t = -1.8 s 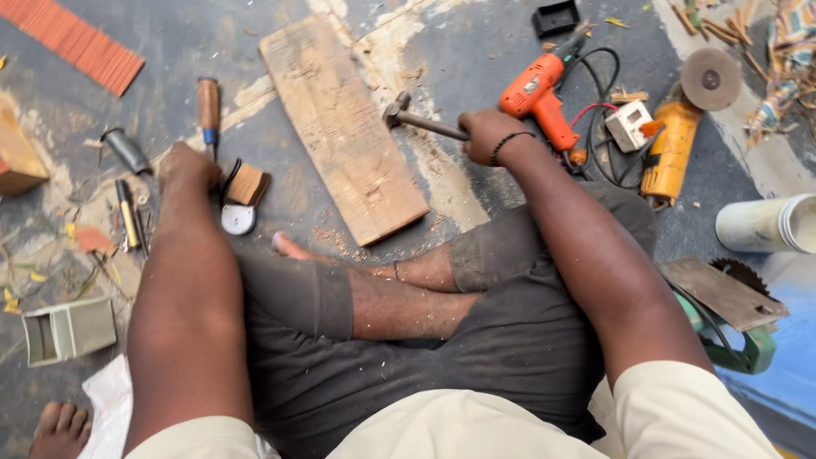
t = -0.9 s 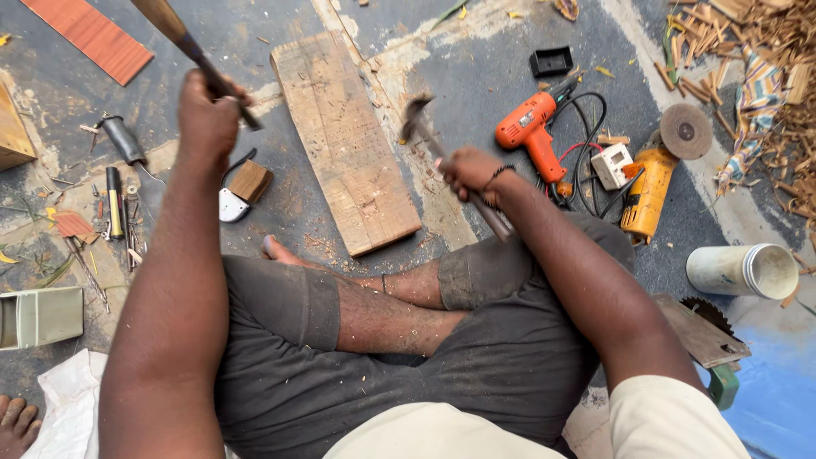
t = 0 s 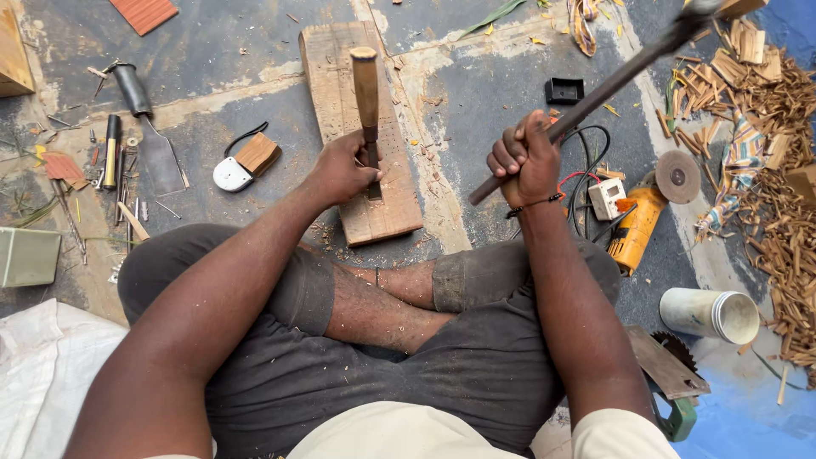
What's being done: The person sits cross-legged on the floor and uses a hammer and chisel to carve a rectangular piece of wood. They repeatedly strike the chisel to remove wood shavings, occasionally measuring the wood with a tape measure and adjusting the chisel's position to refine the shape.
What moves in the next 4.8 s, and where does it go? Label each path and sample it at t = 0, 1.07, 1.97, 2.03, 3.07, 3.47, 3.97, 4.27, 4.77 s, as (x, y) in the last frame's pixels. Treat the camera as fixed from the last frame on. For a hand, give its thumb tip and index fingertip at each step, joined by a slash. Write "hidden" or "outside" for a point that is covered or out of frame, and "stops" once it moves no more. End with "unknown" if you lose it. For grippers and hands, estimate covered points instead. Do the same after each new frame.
metal claw hammer: (589, 105) (475, 41) (502, 68) (433, 41) (606, 166) (639, 133) (593, 116) (646, 135) (612, 125)
wooden-handled chisel: (369, 125) (374, 130) (374, 143) (373, 146) (368, 131) (372, 136) (387, 130) (386, 125) (378, 126)
left hand: (378, 174)/(371, 156) (382, 179)/(378, 165) (384, 190)/(379, 177) (384, 192)/(379, 179) (379, 178)/(379, 167) (382, 172)/(373, 159) (392, 176)/(385, 163) (390, 173)/(385, 162) (386, 171)/(380, 163)
right hand: (544, 113)/(525, 137) (484, 29)/(493, 29) (449, 45)/(465, 42) (447, 46)/(463, 43) (561, 150)/(546, 159) (622, 158)/(623, 159) (572, 150)/(557, 153) (543, 150)/(538, 168) (558, 149)/(550, 167)

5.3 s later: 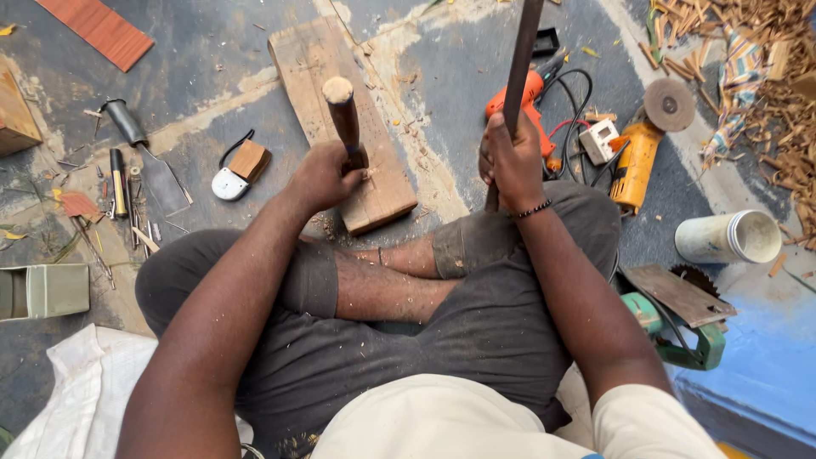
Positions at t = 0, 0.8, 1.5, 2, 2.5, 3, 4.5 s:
metal claw hammer: (519, 70) (653, 49) (555, 119) (521, 142) (481, 149) (483, 143) (519, 141)
wooden-handled chisel: (349, 134) (367, 143) (369, 143) (358, 137) (329, 115) (349, 123) (389, 154)
left hand: (362, 172)/(358, 161) (367, 174)/(363, 164) (367, 175)/(362, 169) (362, 169)/(362, 162) (358, 158)/(359, 152) (365, 163)/(357, 157) (372, 185)/(376, 180)
right hand: (494, 112)/(493, 129) (594, 73)/(593, 91) (553, 88)/(552, 96) (498, 183)/(500, 192) (467, 185)/(471, 191) (468, 185)/(474, 193) (509, 163)/(515, 176)

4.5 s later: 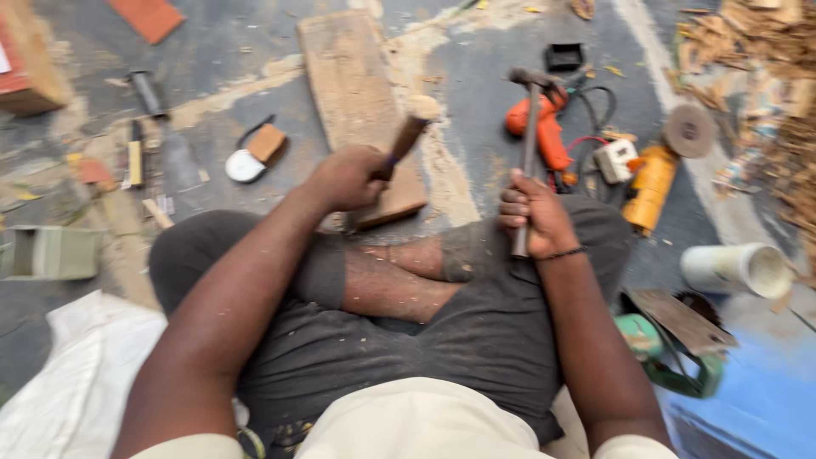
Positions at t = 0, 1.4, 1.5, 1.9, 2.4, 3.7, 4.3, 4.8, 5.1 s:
metal claw hammer: (529, 150) (487, 157) (487, 159) (489, 160) (491, 161) (591, 96) (499, 116) (479, 175) (473, 176)
wooden-handled chisel: (398, 150) (395, 144) (391, 146) (388, 147) (388, 148) (394, 152) (395, 148) (381, 141) (389, 154)
left hand: (377, 180)/(381, 176) (400, 179)/(382, 159) (395, 178)/(380, 159) (394, 175)/(380, 157) (396, 173)/(382, 152) (395, 177)/(386, 167) (396, 178)/(384, 164) (408, 153)/(400, 135) (413, 170)/(406, 159)
right hand: (516, 171)/(521, 185) (490, 186)/(493, 196) (492, 188)/(493, 198) (494, 188)/(495, 197) (496, 187)/(498, 196) (564, 149)/(575, 142) (525, 167)/(543, 159) (482, 209)/(478, 216) (478, 209)/(474, 213)

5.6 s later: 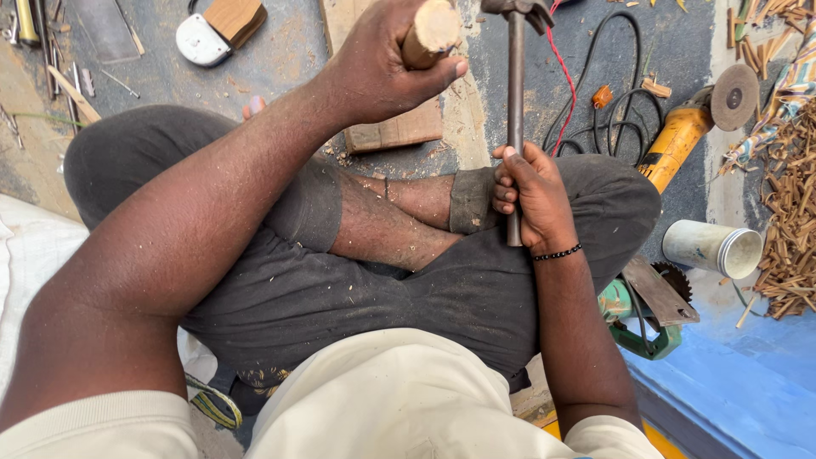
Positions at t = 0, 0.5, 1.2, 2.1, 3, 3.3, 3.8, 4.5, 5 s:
metal claw hammer: (515, 108) (514, 105) (784, 173) (563, 52) (508, 102) (493, 109) (502, 109) (556, 107) (714, 129)
wooden-handled chisel: (422, 48) (418, 36) (421, 41) (410, 34) outside (401, 41) (400, 10) (398, 18) (404, 24)
left hand: (456, 65)/(449, 18) (457, 61)/(444, 37) (456, 62)/(445, 42) (452, 64)/(423, 54) (419, 27)/outside (450, 65)/(422, 52) (445, 36)/(428, 32) (447, 39)/(426, 36) (447, 42)/(426, 42)
right hand: (507, 149)/(498, 154) (506, 147)/(498, 152) (738, 173)/(693, 175) (542, 147)/(558, 159) (495, 137)/(496, 149) (481, 137)/(482, 147) (488, 143)/(487, 150) (499, 181)/(511, 194) (581, 201)/(574, 200)

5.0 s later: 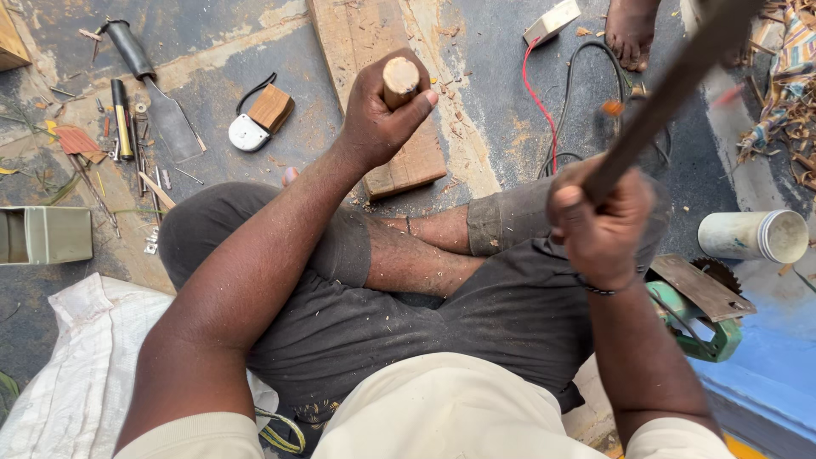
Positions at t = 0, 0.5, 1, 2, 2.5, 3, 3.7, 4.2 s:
metal claw hammer: (663, 102) (733, 144) (526, 98) (479, 157) stops
wooden-handled chisel: (398, 91) (407, 93) (401, 95) (374, 63) (374, 87) stops
left hand: (434, 95)/(418, 99) (441, 95)/(425, 99) (437, 89)/(423, 93) (418, 72)/(384, 47) (419, 78)/(397, 91) (411, 76)/(394, 90) stops
right hand: (568, 189)/(568, 191) (652, 170)/(648, 172) (522, 175)/(544, 190) (475, 190)/(479, 197) stops

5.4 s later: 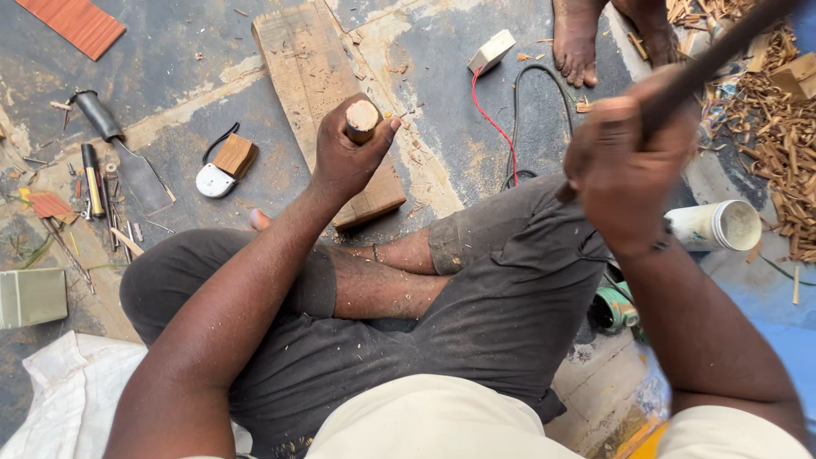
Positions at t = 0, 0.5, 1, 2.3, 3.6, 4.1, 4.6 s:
metal claw hammer: (689, 83) (483, 128) (478, 145) (683, 71) (439, 154) stops
wooden-handled chisel: (360, 130) (347, 135) (315, 114) (369, 119) (320, 115) (329, 129) (338, 122)
left hand: (397, 121)/(376, 134) (388, 124)/(365, 138) (356, 97)/(340, 113) (405, 111)/(386, 119) (357, 103)/(341, 114) (368, 107)/(350, 123) (372, 103)/(358, 120)
right hand: (621, 114)/(627, 123) (470, 181)/(476, 190) (473, 172)/(475, 190) (606, 105)/(590, 131) (435, 191)/(444, 199) stops

